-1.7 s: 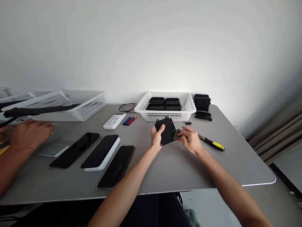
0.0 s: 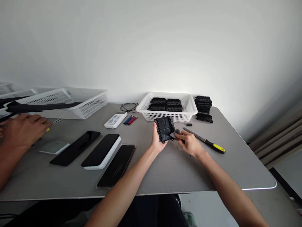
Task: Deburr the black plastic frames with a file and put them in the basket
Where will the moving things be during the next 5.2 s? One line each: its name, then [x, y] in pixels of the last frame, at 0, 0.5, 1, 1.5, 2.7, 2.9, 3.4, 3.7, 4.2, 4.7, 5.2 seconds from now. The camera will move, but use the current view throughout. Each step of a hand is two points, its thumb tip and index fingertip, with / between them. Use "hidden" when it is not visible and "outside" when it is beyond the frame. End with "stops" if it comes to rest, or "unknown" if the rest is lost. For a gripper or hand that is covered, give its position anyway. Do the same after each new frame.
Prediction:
black plastic frame: [165, 129] [167, 130] [175, 135] [168, 130] [167, 129] [168, 130] [175, 137] [172, 132] [168, 130] [173, 134] [172, 131]
crumpled gray sanding cloth: [176, 133] [177, 131] [179, 125] [173, 133] [170, 135] [171, 139] [177, 126] [172, 130] [169, 136] [179, 127] [172, 135]
left hand: [156, 122]/[167, 123] [158, 122]/[172, 123] [168, 126]/[180, 127] [160, 124]/[173, 124] [157, 123]/[170, 124] [158, 123]/[172, 123] [170, 128]/[181, 127] [165, 125]/[177, 128] [158, 124]/[172, 125] [165, 126]/[177, 134] [163, 125]/[177, 128]
right hand: [180, 139]/[173, 135] [181, 137]/[175, 132] [184, 134]/[178, 125] [177, 141]/[173, 135] [176, 144]/[169, 137] [175, 143]/[171, 142] [183, 136]/[175, 126] [177, 142]/[168, 133] [174, 147]/[165, 142] [181, 134]/[175, 125] [175, 142]/[165, 136]

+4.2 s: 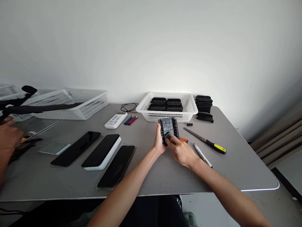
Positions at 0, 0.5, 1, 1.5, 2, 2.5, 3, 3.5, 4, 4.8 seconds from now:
black plastic frame: [168, 130] [174, 134] [172, 131] [174, 135] [169, 130] [173, 134] [172, 136] [165, 131] [158, 129] [167, 129]
crumpled gray sanding cloth: [169, 136] [180, 127] [172, 136] [180, 127] [165, 140] [176, 129] [181, 125] [177, 131] [169, 155] [176, 154]
left hand: [158, 124]/[172, 125] [166, 126]/[177, 134] [163, 125]/[177, 128] [168, 126]/[181, 129] [163, 124]/[170, 127] [169, 126]/[173, 125] [174, 128]/[171, 126] [166, 124]/[164, 123] [156, 122]/[155, 123] [163, 126]/[172, 125]
right hand: [174, 147]/[166, 142] [181, 134]/[175, 125] [175, 142]/[165, 137] [182, 138]/[175, 128] [170, 150]/[163, 144] [179, 140]/[174, 127] [185, 136]/[179, 124] [181, 138]/[175, 134] [175, 153]/[167, 154] [171, 144]/[167, 131]

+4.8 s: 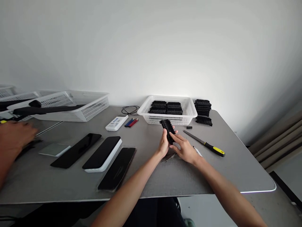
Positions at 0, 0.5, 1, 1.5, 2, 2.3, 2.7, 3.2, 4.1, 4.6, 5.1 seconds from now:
black plastic frame: [168, 131] [166, 131] [168, 133] [171, 133] [173, 134] [173, 135] [173, 135] [173, 135] [177, 138] [178, 138] [172, 135]
white marker pen: [199, 153] [200, 156] [191, 124] [193, 133] [186, 139] [186, 139] [187, 139] [188, 143] [191, 138] [191, 137] [202, 126]
left hand: [164, 128]/[173, 127] [159, 128]/[169, 124] [161, 129]/[167, 129] [163, 130]/[169, 131] [165, 131]/[173, 131] [165, 131]/[172, 132] [165, 131]/[173, 131] [165, 131]/[173, 131] [169, 133]/[177, 135] [171, 133]/[178, 136] [165, 131]/[173, 130]
right hand: [172, 146]/[168, 133] [200, 157]/[204, 155] [192, 126]/[192, 120] [190, 132]/[186, 134] [181, 138]/[179, 142] [180, 139]/[179, 143] [182, 137]/[180, 142] [181, 142]/[179, 142] [184, 137]/[183, 134] [184, 136]/[183, 133] [191, 137]/[196, 124]

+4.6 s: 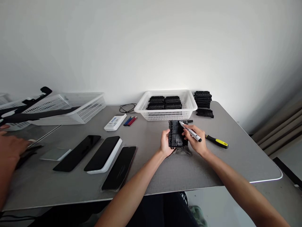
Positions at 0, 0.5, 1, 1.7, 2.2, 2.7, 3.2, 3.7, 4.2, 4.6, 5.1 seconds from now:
black plastic frame: [178, 134] [172, 131] [172, 130] [178, 132] [178, 124] [176, 124] [153, 89] [155, 98] stops
white marker pen: [191, 132] [202, 120] [201, 142] hidden hidden hidden [202, 149] stops
left hand: [170, 129]/[178, 131] [164, 127]/[173, 126] [164, 126]/[174, 124] [169, 127]/[178, 128] [169, 126]/[171, 126] [165, 124]/[163, 122] [147, 85]/[147, 87] [148, 97]/[148, 97] [135, 97]/[138, 95] [128, 158]/[127, 151] [129, 159]/[122, 150]
right hand: [184, 131]/[183, 128] [191, 131]/[196, 117] [206, 149]/[200, 140] [190, 122]/[187, 125] [191, 122]/[188, 125] [188, 122]/[186, 125] [161, 89]/[161, 91] [159, 98]/[161, 100] [170, 98]/[170, 103] [230, 154]/[226, 151] [234, 156]/[228, 154]

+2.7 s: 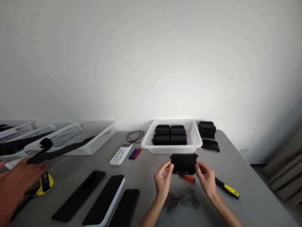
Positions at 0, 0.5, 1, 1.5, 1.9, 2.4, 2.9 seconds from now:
black plastic frame: [184, 164] [161, 121] [162, 128] stops
left hand: [173, 165]/[170, 161] [157, 120]/[157, 121] [156, 127]/[156, 128] [146, 134]/[148, 130] [133, 206]/[132, 194] [134, 207]/[127, 192] outside/[121, 209]
right hand: [196, 164]/[193, 165] [168, 122]/[169, 123] [166, 127]/[168, 128] [177, 134]/[177, 139] [245, 210]/[240, 203] [250, 213]/[242, 207] [247, 213]/[240, 209]

